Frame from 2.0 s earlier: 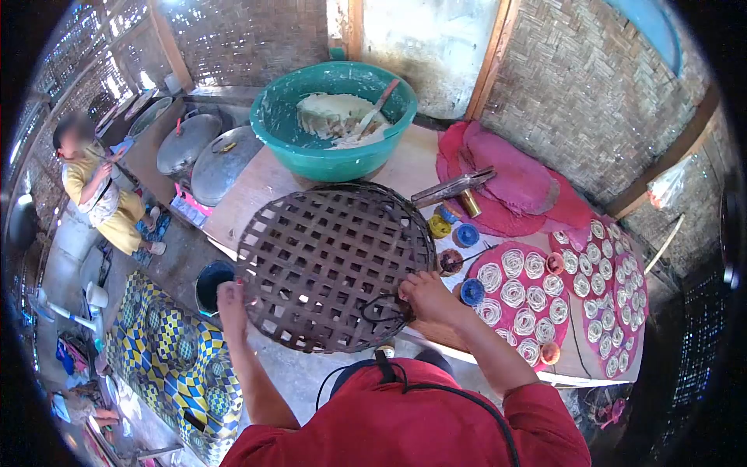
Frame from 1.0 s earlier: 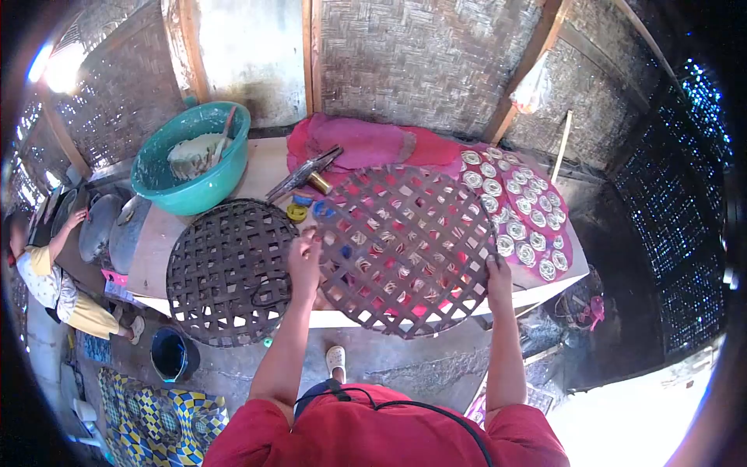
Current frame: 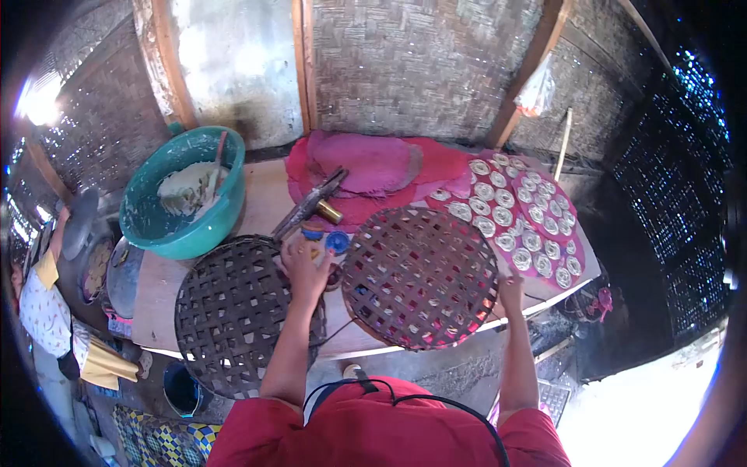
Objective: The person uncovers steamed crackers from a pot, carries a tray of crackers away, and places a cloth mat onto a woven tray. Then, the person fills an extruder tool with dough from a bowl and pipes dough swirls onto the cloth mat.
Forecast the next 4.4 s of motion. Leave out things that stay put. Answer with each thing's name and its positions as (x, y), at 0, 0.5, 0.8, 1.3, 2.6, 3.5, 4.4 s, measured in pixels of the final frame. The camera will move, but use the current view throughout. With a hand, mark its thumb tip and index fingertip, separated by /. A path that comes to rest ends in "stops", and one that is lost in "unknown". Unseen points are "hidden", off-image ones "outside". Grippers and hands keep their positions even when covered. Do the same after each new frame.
brass extruder barrel with wooden handle: (321, 207) (322, 208) (319, 208) (311, 210) (260, 255) (257, 250) (251, 259)
white extruder plunger with wooden handle: (310, 201) (308, 203) (309, 205) (302, 197) (257, 241) (254, 235) (245, 245)
round purple-pink cloth mat: hidden (444, 171) (445, 178) (459, 179) (404, 169) (370, 96) (303, 74)
round red cloth mat: (441, 163) (441, 163) (441, 163) (442, 164) (419, 151) (360, 169) (362, 154)
left hand: (326, 252)/(312, 247) (320, 200)/(323, 201) (329, 201)/(324, 207) (312, 197)/(315, 199) (264, 255)/(251, 241) (260, 247)/(250, 233) (254, 255)/(243, 240)
right hand: (502, 274)/(510, 264) (471, 228)/(474, 223) (421, 175)/(425, 175) (442, 187)/(446, 190) (435, 158)/(435, 159) (354, 117)/(353, 107) (334, 38)/(330, 32)

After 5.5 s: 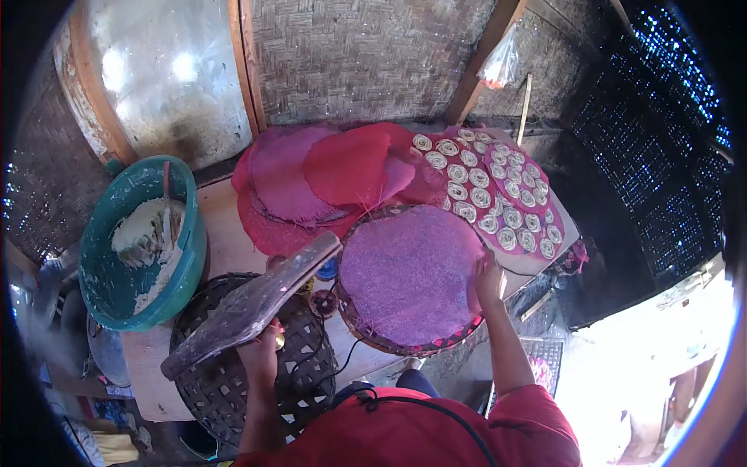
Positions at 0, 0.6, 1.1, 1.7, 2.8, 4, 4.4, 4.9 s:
brass extruder barrel with wooden handle: (266, 320) (341, 373) (415, 379) (297, 379) hidden (125, 407) (453, 340) (529, 298)
white extruder plunger with wooden handle: (254, 304) (324, 355) (459, 438) (524, 247) outside outside (336, 417) (440, 366)
wooden dough spatula: (167, 210) (167, 210) (167, 210) (167, 210) (180, 211) (200, 256) (471, 295) (534, 282)
left hand: (273, 320)/(267, 312) (383, 359)/(384, 339) (343, 361)/(334, 322) (339, 365)/(327, 349) unknown
right hand: (480, 256)/(485, 248) (406, 336)/(415, 329) (453, 440)/(429, 441) (571, 167)/(573, 158) (161, 206)/(165, 197) (216, 269)/(211, 256) (556, 325)/(542, 307) (608, 327)/(610, 315)

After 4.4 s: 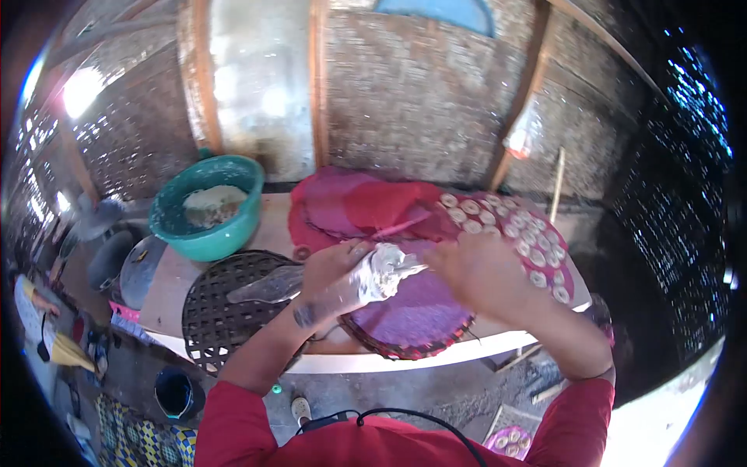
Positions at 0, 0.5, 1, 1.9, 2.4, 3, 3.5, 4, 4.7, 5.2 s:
brass extruder barrel with wooden handle: (373, 274) (451, 270) (435, 261) (385, 243) (403, 252) (95, 334) (184, 218) (440, 285) (441, 315) (388, 334)
white extruder plunger with wooden handle: (274, 286) (350, 272) (337, 272) (320, 301) (323, 299) (176, 332) (275, 277) (528, 290) (465, 284) (418, 321)
wooden dough spatula: (411, 267) (469, 273) (455, 264) (455, 257) (411, 246) (257, 188) (234, 197) stops
left hand: (376, 274)/(366, 252) (455, 269)/(447, 244) (443, 257)/(434, 236) (404, 243)/(398, 232) (415, 248)/(407, 228) (104, 332)/(99, 322) (189, 215)/(198, 206) (430, 265)/(441, 269) (456, 333)/(455, 320) (409, 353)/(402, 328)
right hand: (450, 271)/(435, 250) (533, 309)/(529, 290) (529, 298)/(520, 274) (546, 327)/(548, 294) (476, 310)/(472, 282) (300, 187)/(289, 177) (309, 257)/(276, 300) (540, 298)/(520, 304) (479, 311)/(484, 279) (460, 368)/(437, 365)

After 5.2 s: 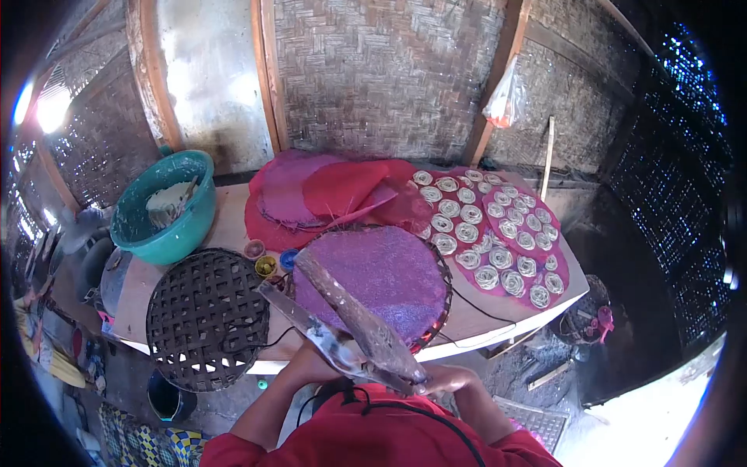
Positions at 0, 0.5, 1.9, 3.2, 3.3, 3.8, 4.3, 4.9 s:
brass extruder barrel with wooden handle: (333, 344) (373, 307) (321, 308) (365, 299) (370, 302) (400, 289) (423, 289) (418, 291)
white extruder plunger with wooden handle: (368, 330) (435, 265) (337, 287) (382, 282) (387, 287) (415, 275) (433, 274) (427, 277)
left hand: (357, 367)/(352, 337) (358, 275)/(349, 199) (247, 232)/(263, 232) (293, 216)/(309, 222) (302, 229)/(317, 233) (330, 211)/(349, 218) (352, 215)/(366, 222) (352, 218)/(365, 227)
right hand: (416, 390)/(394, 380) (494, 333)/(422, 337) (376, 301)/(383, 333) (427, 295)/(430, 330) (432, 300)/(436, 335) (456, 283)/(454, 320) (470, 281)/(477, 316) (459, 286)/(463, 312)

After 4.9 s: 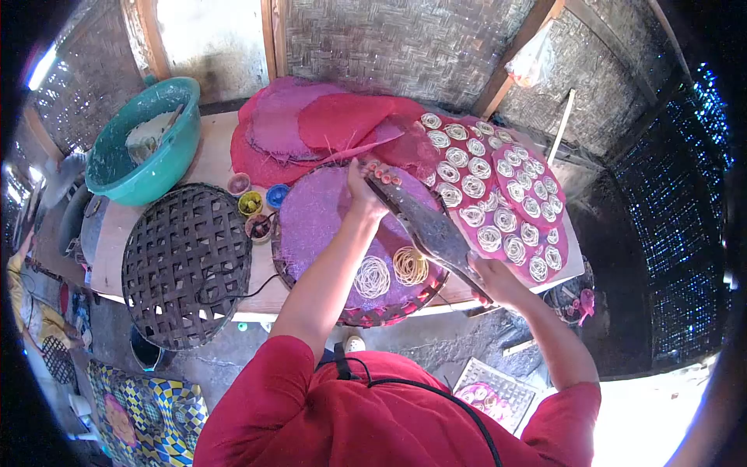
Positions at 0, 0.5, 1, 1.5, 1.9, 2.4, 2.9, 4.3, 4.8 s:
brass extruder barrel with wooden handle: (424, 248) (435, 208) (433, 204) (415, 206) (424, 168) (362, 281) (138, 204) (57, 266) (65, 296)
white extruder plunger with wooden handle: (435, 233) (446, 191) (446, 192) (424, 195) (443, 146) (326, 261) (212, 146) (79, 249) (91, 265)
wooden dough spatula: (168, 124) (168, 124) (168, 124) (168, 124) (168, 124) (168, 124) (168, 124) (144, 131) (140, 156)
left hand: (355, 155)/(369, 167) (368, 117)/(381, 129) (367, 114)/(378, 125) (349, 130)/(358, 142) (417, 164)/(409, 104) (374, 287)/(385, 287) (138, 209)/(151, 197) (62, 250)/(58, 252) (68, 275)/(66, 275)
right hand: (472, 250)/(469, 278) (483, 211)/(485, 245) (486, 207)/(489, 241) (460, 205)/(469, 239) (513, 163)/(505, 215) (374, 192)/(353, 169) (206, 43)/(213, 1) (150, 116)/(154, 115) (141, 159)/(147, 159)

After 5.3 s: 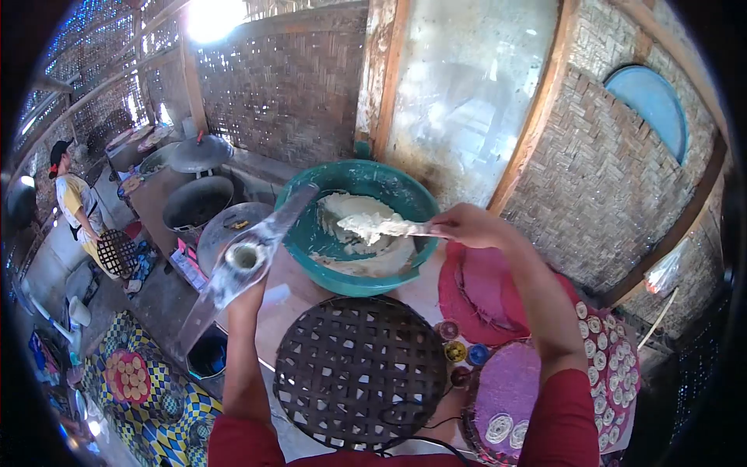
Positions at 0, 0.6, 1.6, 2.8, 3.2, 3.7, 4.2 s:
brass extruder barrel with wooden handle: (245, 258) (543, 379) (589, 377) (581, 379) (567, 347) (534, 325) (208, 405)
white extruder plunger with wooden handle: (271, 297) hidden hidden (533, 369) (501, 365) (457, 358) (328, 385)
wooden dough spatula: (394, 228) (597, 389) (633, 421) (621, 405) (627, 356) (566, 353) (450, 257)
left hand: (266, 257)/(248, 243) (554, 382)/(560, 361) (600, 379)/(599, 366) (585, 379)/(592, 358) (572, 347)/(577, 333) (540, 319)/(541, 302) (238, 382)/(228, 363)
right hand: (436, 229)/(432, 225) (632, 404)/(631, 391) (644, 440)/(650, 428) (633, 428)/(640, 409) (626, 407)/(640, 384) (567, 400)/(575, 376) (492, 261)/(481, 247)

